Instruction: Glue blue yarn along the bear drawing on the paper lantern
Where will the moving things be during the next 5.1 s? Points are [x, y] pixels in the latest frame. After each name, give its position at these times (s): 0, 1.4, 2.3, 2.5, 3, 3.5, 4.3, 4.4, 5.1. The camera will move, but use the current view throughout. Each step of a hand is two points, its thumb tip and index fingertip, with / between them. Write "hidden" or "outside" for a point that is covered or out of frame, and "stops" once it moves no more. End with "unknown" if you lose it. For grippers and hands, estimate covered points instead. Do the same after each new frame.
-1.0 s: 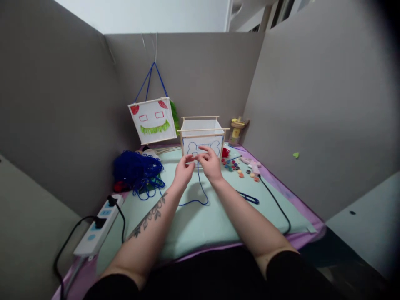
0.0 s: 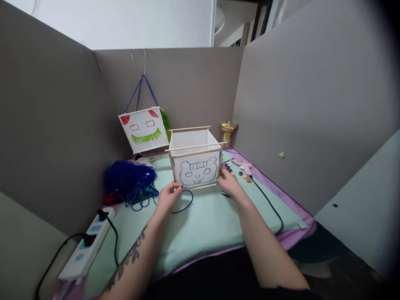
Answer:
pink hot glue gun: [245, 167] [245, 167] [245, 167] [245, 167] [247, 167] [249, 154] [200, 165] [200, 169] [196, 174]
left hand: [182, 187]/[181, 188] [180, 176]/[180, 181] [176, 186]/[177, 188] [174, 178]/[174, 180] [159, 179]/[160, 180] [171, 179]/[171, 182] [169, 179]/[170, 182] [168, 179]/[169, 182] [172, 180]/[173, 183]
right hand: [216, 177]/[215, 167] [194, 190]/[191, 190] [217, 181]/[216, 169] [216, 177]/[216, 166] [250, 169]/[253, 171] [243, 162]/[245, 159] [197, 177]/[199, 169] [198, 181]/[200, 172] [194, 182]/[194, 177]

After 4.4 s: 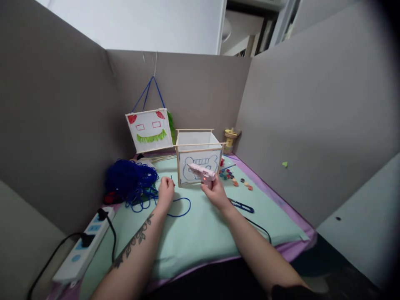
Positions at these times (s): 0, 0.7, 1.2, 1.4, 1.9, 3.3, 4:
pink hot glue gun: [204, 172] [201, 177] [194, 176] stops
right hand: [201, 185]/[204, 175] [197, 186]/[197, 180] [194, 183]/[194, 181] [193, 183]/[194, 181] [193, 183]/[194, 181] [193, 183]/[195, 183] [194, 183]/[196, 184]

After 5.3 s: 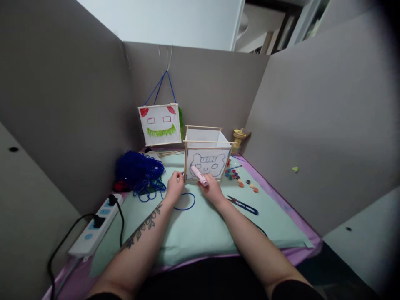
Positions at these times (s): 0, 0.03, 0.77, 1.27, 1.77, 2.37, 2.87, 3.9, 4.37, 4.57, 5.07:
pink hot glue gun: [199, 175] [199, 175] [206, 179] [210, 176] [213, 174] [212, 174] [211, 175] [204, 171] stops
left hand: [182, 175]/[182, 178] [181, 175]/[182, 178] [181, 175]/[181, 178] [191, 167]/[192, 168] [191, 165]/[191, 167] [192, 164]/[190, 166] [191, 164]/[190, 166] [190, 173]/[188, 176] [189, 171]/[189, 174] [191, 172]/[189, 173] [189, 174]/[184, 171]

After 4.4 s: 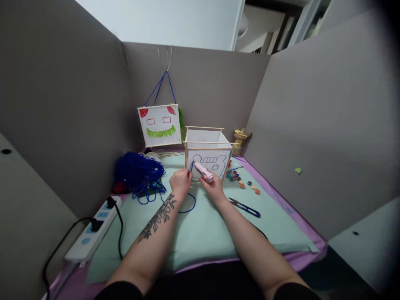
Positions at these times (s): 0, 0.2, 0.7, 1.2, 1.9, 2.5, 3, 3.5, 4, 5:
blue yarn strand: [195, 201] [195, 201] [195, 201] [195, 201] [195, 201] [196, 201] [194, 199] [194, 200] [188, 199] [184, 203]
left hand: [190, 173]/[189, 175] [191, 174]/[189, 174] [190, 175]/[184, 172] [189, 174]/[184, 170] [189, 174]/[188, 173] [196, 178]/[188, 185] [187, 173]/[181, 171] [184, 186]/[181, 179] [181, 174]/[182, 177] [182, 175]/[183, 179]

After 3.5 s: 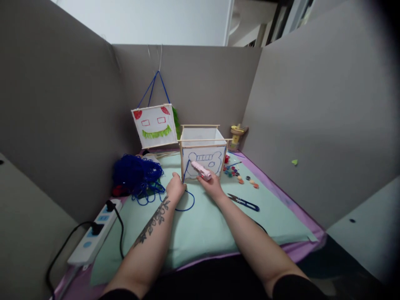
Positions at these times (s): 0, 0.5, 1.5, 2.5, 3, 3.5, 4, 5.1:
blue yarn strand: [193, 198] [187, 198] [183, 202] [182, 201] [183, 202] [182, 201] [183, 202] [187, 197]
left hand: [183, 185]/[179, 178] [179, 173]/[180, 176] [180, 175]/[181, 178] [180, 175]/[181, 181] [182, 178]/[182, 183] [182, 177]/[182, 183] [182, 175]/[181, 181] [189, 172]/[190, 165]

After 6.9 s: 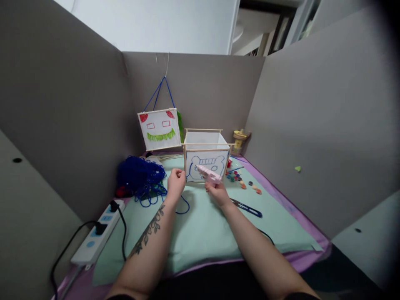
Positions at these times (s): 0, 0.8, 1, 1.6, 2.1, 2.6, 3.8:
left hand: [184, 172]/[182, 174] [194, 170]/[188, 170] [187, 169]/[187, 172] unknown
right hand: [204, 183]/[205, 183] [204, 182]/[205, 175] [205, 182]/[205, 178] [207, 181]/[207, 179] [206, 182]/[205, 173] stops

